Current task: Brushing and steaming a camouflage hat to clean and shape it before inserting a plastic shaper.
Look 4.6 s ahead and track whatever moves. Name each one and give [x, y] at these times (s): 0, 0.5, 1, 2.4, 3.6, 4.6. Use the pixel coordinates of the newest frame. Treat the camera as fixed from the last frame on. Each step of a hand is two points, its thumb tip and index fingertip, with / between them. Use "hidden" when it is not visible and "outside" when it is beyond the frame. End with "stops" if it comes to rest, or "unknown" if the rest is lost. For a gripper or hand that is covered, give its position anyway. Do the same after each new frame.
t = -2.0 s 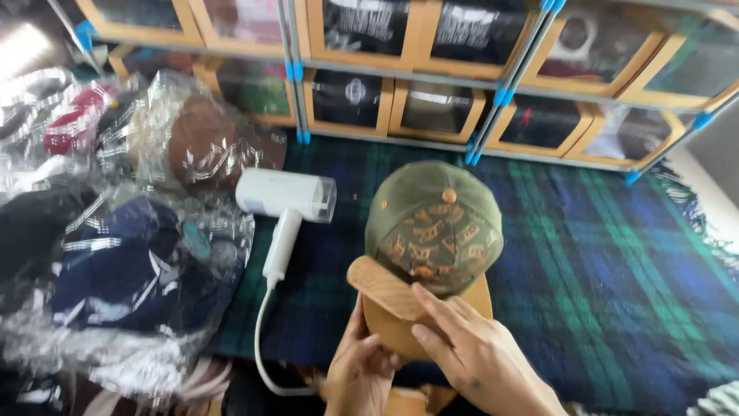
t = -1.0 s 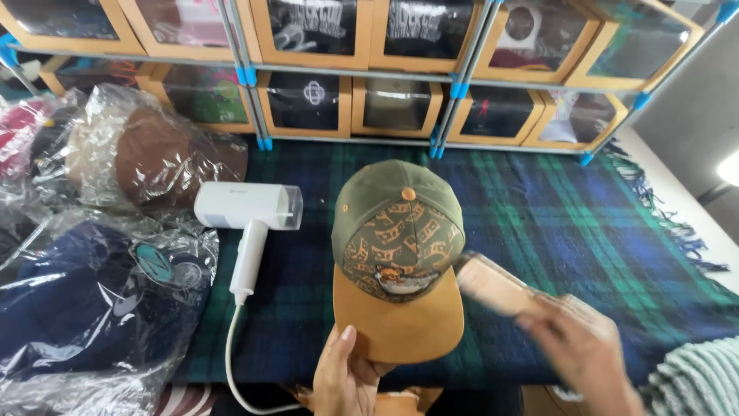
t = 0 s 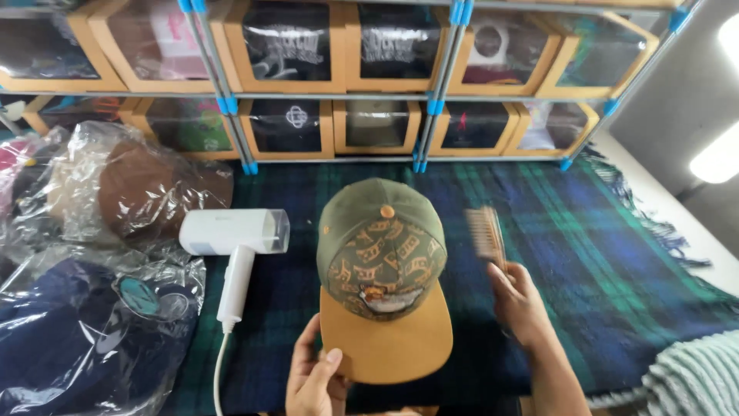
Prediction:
green patterned cap with tan brim: [383, 275] [385, 273] [386, 273] [374, 167] [378, 281] [394, 275]
wooden bristle brush: [493, 252] [503, 271] stops
white plastic hat shaper: hidden hidden hidden hidden [373, 294] [369, 265]
left hand: [337, 353]/[320, 316] [306, 318]/[307, 295] [324, 264]/[315, 239] [329, 172]/[326, 164] [359, 307]/[389, 330] [333, 317]/[340, 305]
right hand: [494, 266]/[492, 273] [501, 279]/[511, 277] [450, 252]/[418, 243] [416, 175]/[413, 161] [342, 235]/[359, 261] [369, 294]/[350, 264]

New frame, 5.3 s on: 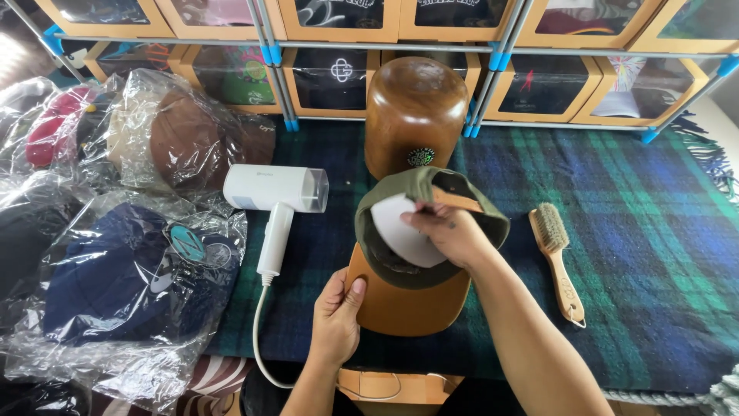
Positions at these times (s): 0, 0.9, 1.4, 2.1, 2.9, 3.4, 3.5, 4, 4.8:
green patterned cap with tan brim: [420, 248] [428, 277] [428, 276] [437, 275] [442, 275] [431, 276] [442, 270] [430, 275] [426, 275]
wooden bristle brush: [557, 259] [557, 259] [557, 259] [556, 245] [463, 246] [439, 216] [370, 315] [418, 238] [450, 206]
white plastic hat shaper: [404, 231] [493, 145] [427, 178] stops
left hand: [359, 285]/[367, 266] [345, 307]/[348, 311] [350, 306]/[350, 306] [367, 236]/[371, 242] [400, 314]/[395, 292] [395, 316]/[396, 290] [395, 320]/[379, 348] [393, 320]/[388, 295] [394, 320]/[394, 288]
right hand: [406, 215]/[417, 217] [490, 119]/[479, 106] [482, 128]/[474, 129] [558, 271]/[587, 245] [470, 281]/[485, 238] [470, 253]/[458, 215] [422, 338]/[384, 314] [460, 276]/[438, 245] [474, 244]/[469, 204]

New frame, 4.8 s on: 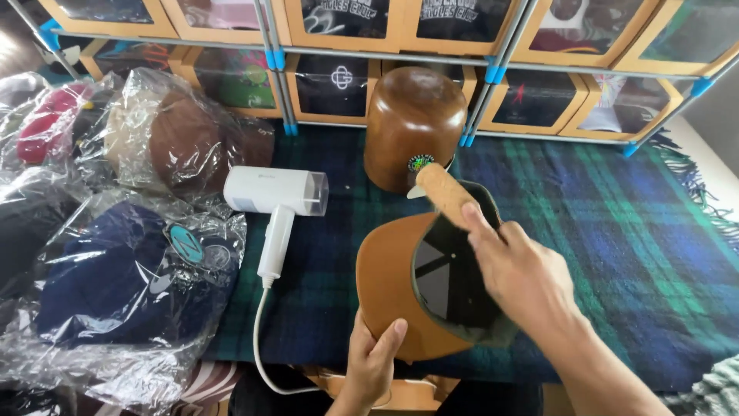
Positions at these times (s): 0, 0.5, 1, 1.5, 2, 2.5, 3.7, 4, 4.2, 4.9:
green patterned cap with tan brim: [432, 275] [445, 271] [431, 272] [432, 255] [437, 251] [438, 227] [432, 236] [435, 240] [433, 238] [426, 242]
wooden bristle brush: [457, 208] [387, 312] [450, 222] [434, 224] [416, 233] [428, 238] [425, 293] [432, 296] [431, 282] [421, 278]
left hand: [401, 319]/[399, 289] [401, 319]/[406, 323] [399, 316]/[392, 293] [399, 296]/[394, 268] [398, 296]/[386, 269] [367, 236]/[379, 223] [357, 244]/[373, 231] [359, 244]/[370, 230] [365, 251]/[374, 237] [358, 284]/[357, 281]
right hand: [477, 246]/[473, 207] [417, 354]/[395, 307] [478, 259]/[464, 222] [470, 255]/[452, 227] [457, 261]/[432, 230] [454, 269]/[439, 254] [449, 319]/[435, 295] [459, 319]/[450, 306] [457, 314]/[445, 292] [441, 308]/[430, 282]

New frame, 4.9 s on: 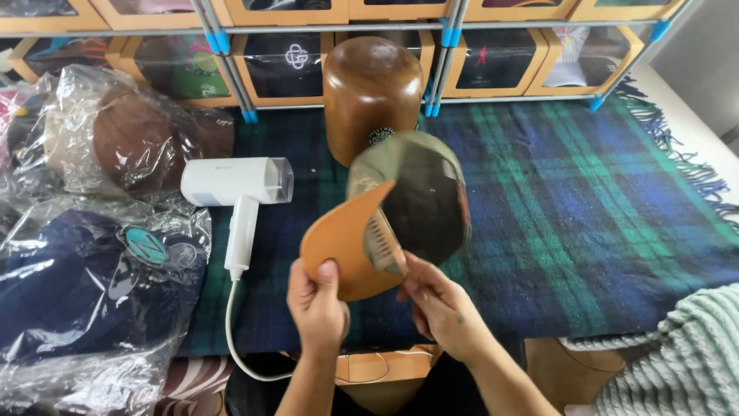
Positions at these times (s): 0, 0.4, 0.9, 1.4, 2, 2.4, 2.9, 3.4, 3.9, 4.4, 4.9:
green patterned cap with tan brim: [390, 217] [392, 231] [380, 219] [384, 225] [355, 212] [378, 228] [366, 214] [385, 215] [377, 218] [362, 225] [377, 218]
wooden bristle brush: [393, 254] [406, 241] [386, 256] [391, 253] [458, 217] [355, 137] [398, 133] [384, 241] [385, 262] [422, 249] [436, 217]
left hand: [325, 266]/[325, 263] [326, 271]/[327, 259] [315, 267]/[312, 253] [320, 271]/[317, 257] [294, 227]/[297, 221] [317, 206]/[319, 205] [327, 244]/[333, 220] [339, 260]/[348, 227] [319, 254]/[321, 223] [305, 265]/[301, 227] [321, 266]/[318, 228]
right hand: [411, 281]/[401, 257] [419, 267]/[415, 253] [408, 287]/[400, 278] [406, 279]/[401, 267] [465, 267]/[471, 258] [388, 180]/[395, 173] [401, 190]/[410, 160] [398, 268]/[383, 245] [406, 295]/[395, 275] [437, 284]/[428, 263] [451, 261]/[449, 233]

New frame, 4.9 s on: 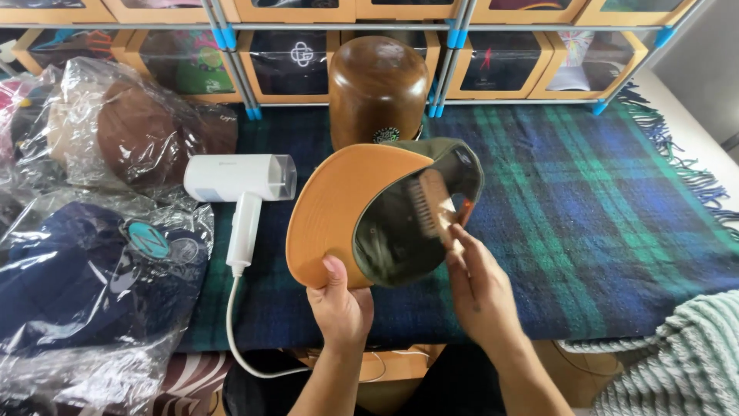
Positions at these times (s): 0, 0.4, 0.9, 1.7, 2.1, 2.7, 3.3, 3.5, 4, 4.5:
green patterned cap with tan brim: [381, 214] [379, 211] [382, 215] [378, 215] [351, 212] [372, 197] [400, 206] [413, 207] [415, 192] [412, 190]
wooden bristle brush: [440, 215] [438, 214] [389, 241] [389, 254] [401, 268] [432, 231] [406, 268] [425, 223] [403, 270] [417, 245]
left hand: [325, 261]/[321, 224] [326, 255]/[324, 223] [325, 259]/[325, 229] [318, 257]/[320, 228] [307, 249]/[310, 226] [330, 164]/[336, 160] [415, 139]/[408, 117] [423, 146]/[414, 122] [408, 122]/[404, 103] [405, 137]/[403, 116]
right hand: [454, 258]/[452, 230] [454, 262]/[451, 230] [404, 276]/[399, 249] [410, 287]/[401, 269] [421, 293]/[410, 271] [457, 277]/[452, 243] [439, 286]/[423, 273] [450, 250]/[439, 235] [427, 292]/[410, 277] [448, 265]/[438, 258]

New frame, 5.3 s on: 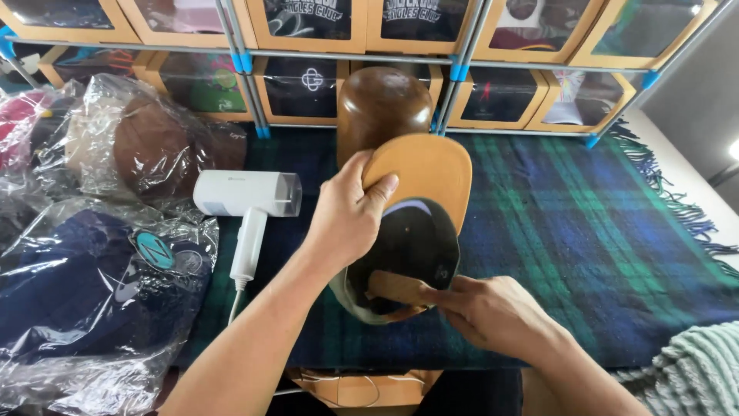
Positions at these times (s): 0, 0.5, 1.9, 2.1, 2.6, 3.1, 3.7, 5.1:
green patterned cap with tan brim: [406, 226] [362, 203] [381, 216] [401, 234] [360, 195] [389, 242] [415, 227] [403, 258]
wooden bristle brush: [410, 290] [471, 236] [417, 279] [424, 226] [508, 247] [463, 171] [419, 125] [388, 257]
left hand: [391, 175]/[392, 162] [285, 229]/[275, 200] [327, 194]/[337, 203] [375, 173]/[373, 181] [281, 199]/[282, 196] [347, 305]/[330, 297] [360, 258]/[362, 270] [359, 285]/[356, 308]
right hand: [447, 308]/[419, 291] [508, 278]/[493, 249] [450, 314]/[429, 284] [461, 247]/[439, 229] [503, 292]/[510, 305] [467, 211]/[481, 212] [432, 155]/[460, 146] [423, 289]/[395, 260]

